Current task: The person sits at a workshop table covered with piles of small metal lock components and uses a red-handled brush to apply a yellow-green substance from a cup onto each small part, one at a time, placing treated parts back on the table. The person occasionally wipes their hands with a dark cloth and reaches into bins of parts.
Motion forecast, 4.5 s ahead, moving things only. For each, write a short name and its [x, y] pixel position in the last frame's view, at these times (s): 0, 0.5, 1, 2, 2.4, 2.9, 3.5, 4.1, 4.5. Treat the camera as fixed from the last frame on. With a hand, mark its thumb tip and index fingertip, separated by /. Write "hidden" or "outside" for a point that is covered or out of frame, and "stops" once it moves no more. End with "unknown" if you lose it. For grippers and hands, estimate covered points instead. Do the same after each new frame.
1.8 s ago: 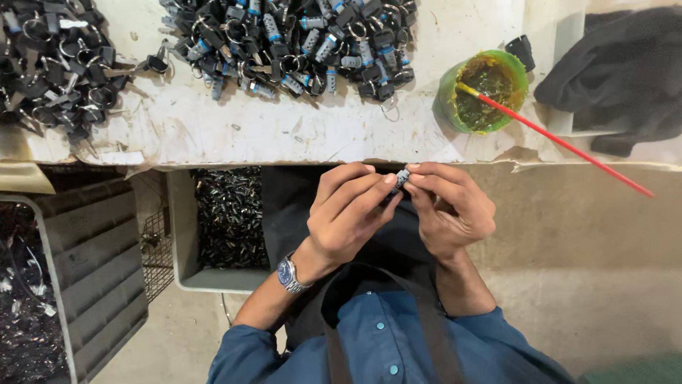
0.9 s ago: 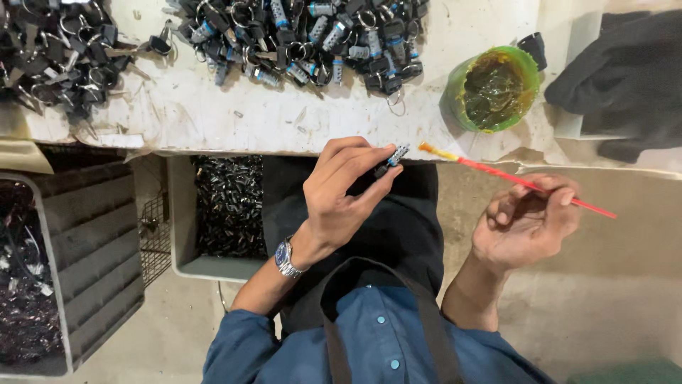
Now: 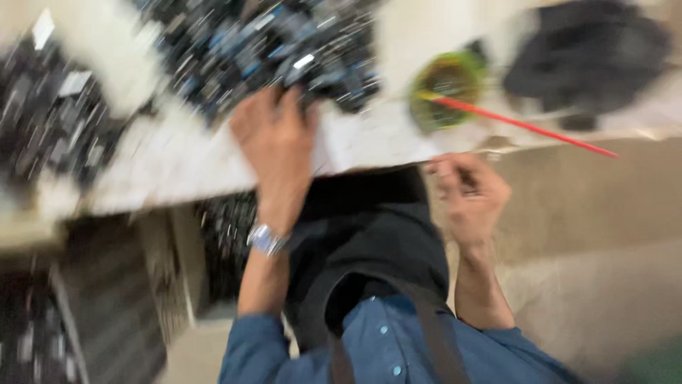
dark cloth: [588, 59] [604, 59] outside [579, 11] stops
grey-blue lock cylinder with keys: hidden [258, 97] [246, 136] [265, 159] [283, 166] [279, 176] [331, 174] [360, 181] [362, 181]
left hand: [310, 107]/[289, 94] [260, 102]/[250, 83] [219, 136]/[243, 115] [269, 169]/[255, 146] [290, 175]/[276, 152] [287, 185]/[271, 164] [336, 184]/[321, 162] [359, 192]/[347, 169] [356, 194]/[348, 178]
right hand: [447, 165]/[442, 164] [681, 81]/outside outside [604, 101]/[586, 80] [465, 192]/[464, 185] [373, 150]/[355, 133] [377, 151]/[371, 141] [378, 174]/[379, 169] [371, 183]/[378, 176]

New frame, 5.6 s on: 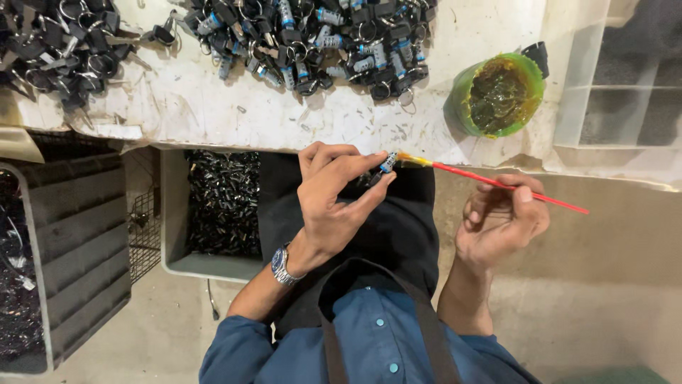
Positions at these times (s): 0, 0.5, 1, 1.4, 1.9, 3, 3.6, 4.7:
red-handled brush: [492, 182] [553, 143] [567, 147] stops
grey-blue lock cylinder with keys: [387, 164] [289, 163] hidden hidden hidden hidden hidden hidden
grey-blue lock cylinder with keys: hidden hidden hidden [268, 81] [245, 105] [362, 174] [397, 168] hidden
left hand: [387, 180]/[378, 157] [302, 171]/[290, 155] [307, 103]/[301, 72] [272, 115]/[268, 80] [257, 134]/[239, 84] [360, 200]/[354, 172] [383, 177]/[394, 160] [247, 165]/[246, 150]
right hand: [538, 195]/[515, 182] [605, 183]/[562, 174] [379, 175]/[391, 142] [387, 162]/[399, 135] [386, 158]/[387, 138] [377, 168]/[382, 161] [403, 177]/[409, 171] [409, 169]/[413, 163]

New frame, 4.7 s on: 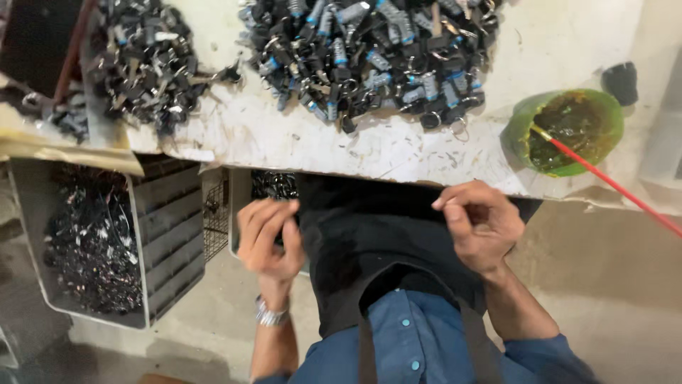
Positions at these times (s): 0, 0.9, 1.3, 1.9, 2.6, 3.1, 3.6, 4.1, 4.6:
red-handled brush: [610, 181] [610, 181] [610, 181] [666, 223] [649, 239] [630, 199] stops
grey-blue lock cylinder with keys: hidden [408, 170] [447, 197] [433, 190] [447, 203] hidden hidden hidden hidden
left hand: [292, 199]/[291, 186] [409, 173]/[405, 146] [443, 206]/[436, 190] [431, 200]/[431, 177] [440, 214]/[434, 194] [356, 151]/[345, 131] [346, 162]/[342, 138] [368, 152]/[352, 131] [411, 189]/[407, 167]
right hand: [452, 203]/[456, 198] [457, 206]/[473, 200] [460, 195]/[472, 194] outside/[667, 206] outside/[681, 241] [514, 190]/[509, 187] [413, 196]/[415, 172] [435, 198]/[435, 193] [444, 196]/[450, 189]

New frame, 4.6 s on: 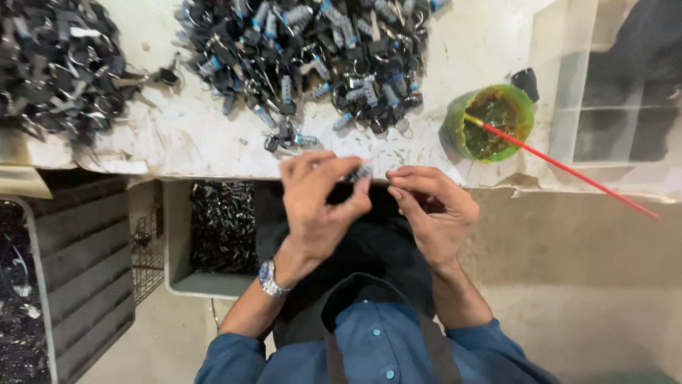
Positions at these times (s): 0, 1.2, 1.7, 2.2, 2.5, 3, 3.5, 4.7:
red-handled brush: [562, 167] [562, 167] [569, 194] [511, 209] [537, 210] [553, 181] stops
grey-blue lock cylinder with keys: [360, 173] [396, 192] [394, 194] [398, 186] [397, 189] hidden hidden hidden
grey-blue lock cylinder with keys: [293, 139] [293, 139] [293, 139] [293, 139] [293, 139] [293, 139] [301, 175] [385, 211]
left hand: [364, 183]/[358, 160] [390, 203]/[389, 183] [392, 204]/[391, 184] [398, 199]/[392, 177] [399, 202]/[394, 181] [272, 202]/[271, 187] [307, 182]/[299, 163] [373, 202]/[389, 218]
right hand: [394, 189]/[399, 180] [406, 199]/[416, 192] [599, 210]/[578, 196] [556, 219]/[535, 212] [570, 221]/[547, 209] [434, 190]/[435, 189] [352, 193]/[343, 174] [416, 199]/[418, 196]

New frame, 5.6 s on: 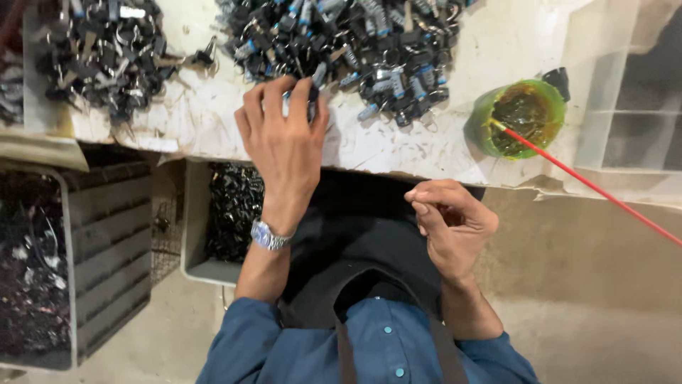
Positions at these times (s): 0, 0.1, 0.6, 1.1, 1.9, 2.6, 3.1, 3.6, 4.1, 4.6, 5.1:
red-handled brush: [588, 182] [588, 182] [588, 182] [588, 182] [553, 208] [572, 202] [565, 187] stops
grey-blue lock cylinder with keys: [317, 81] [329, 87] [384, 176] [417, 201] [418, 186] [400, 188] hidden hidden hidden hidden hidden
grey-blue lock cylinder with keys: hidden hidden hidden hidden hidden hidden hidden [285, 141] [390, 175] [413, 192] [293, 192]
left hand: [318, 95]/[304, 78] [320, 110]/[311, 90] [388, 188]/[383, 161] [412, 209]/[410, 189] [416, 198]/[417, 173] [395, 204]/[394, 176] [279, 133]/[292, 104] [293, 151]/[291, 133] [393, 188]/[396, 156] [406, 206]/[407, 175] [297, 212]/[297, 182]
right hand: [418, 200]/[420, 193] [417, 195]/[419, 186] [428, 193]/[430, 188] [426, 201]/[438, 197] [609, 229]/[570, 219] [626, 234]/[583, 206] [509, 190]/[502, 195] [408, 187]/[413, 171] [431, 185]/[436, 176] [429, 190]/[437, 187] [462, 194]/[467, 188]

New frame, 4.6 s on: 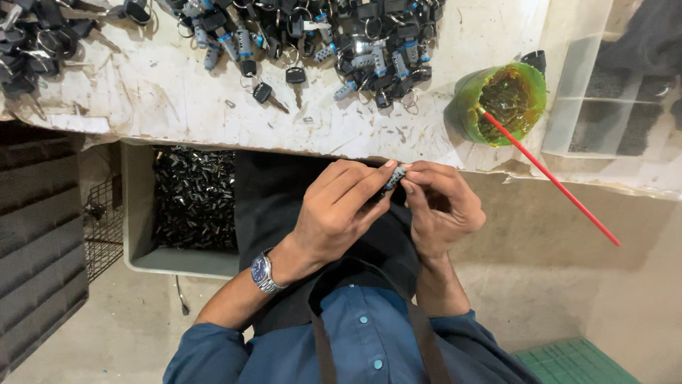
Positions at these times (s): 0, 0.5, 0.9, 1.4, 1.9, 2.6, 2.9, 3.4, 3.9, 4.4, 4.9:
red-handled brush: [549, 176] [549, 176] [549, 176] [549, 176] [549, 176] [510, 189] [495, 194] [472, 201] [511, 193] [549, 180] [549, 180]
grey-blue lock cylinder with keys: [393, 178] [260, 177] hidden hidden hidden hidden hidden hidden hidden hidden hidden
grey-blue lock cylinder with keys: hidden hidden hidden [303, 100] [376, 180] [377, 175] [364, 172] [355, 175] [361, 180] hidden hidden
grey-blue lock cylinder with keys: [245, 51] [245, 51] [245, 51] [245, 51] [245, 51] [245, 51] [245, 51] [245, 51] [245, 51] [245, 51] [283, 97]
left hand: [386, 193]/[391, 162] [265, 200]/[264, 167] [303, 88]/[279, 64] [300, 130]/[279, 93] [371, 197]/[368, 175] [378, 190]/[371, 164] [367, 188]/[357, 165] [354, 188]/[345, 166] [357, 192]/[350, 173] [271, 106]/[249, 80] [285, 116]/[268, 82]
right hand: [407, 174]/[416, 172] [441, 179]/[445, 173] [394, 195]/[401, 188] [385, 182]/[389, 176] [385, 178]/[397, 172] [493, 176]/[496, 170] [567, 199]/[549, 178] [518, 211]/[487, 200] [549, 209]/[521, 188] [445, 164]/[444, 169] [378, 182]/[371, 161]

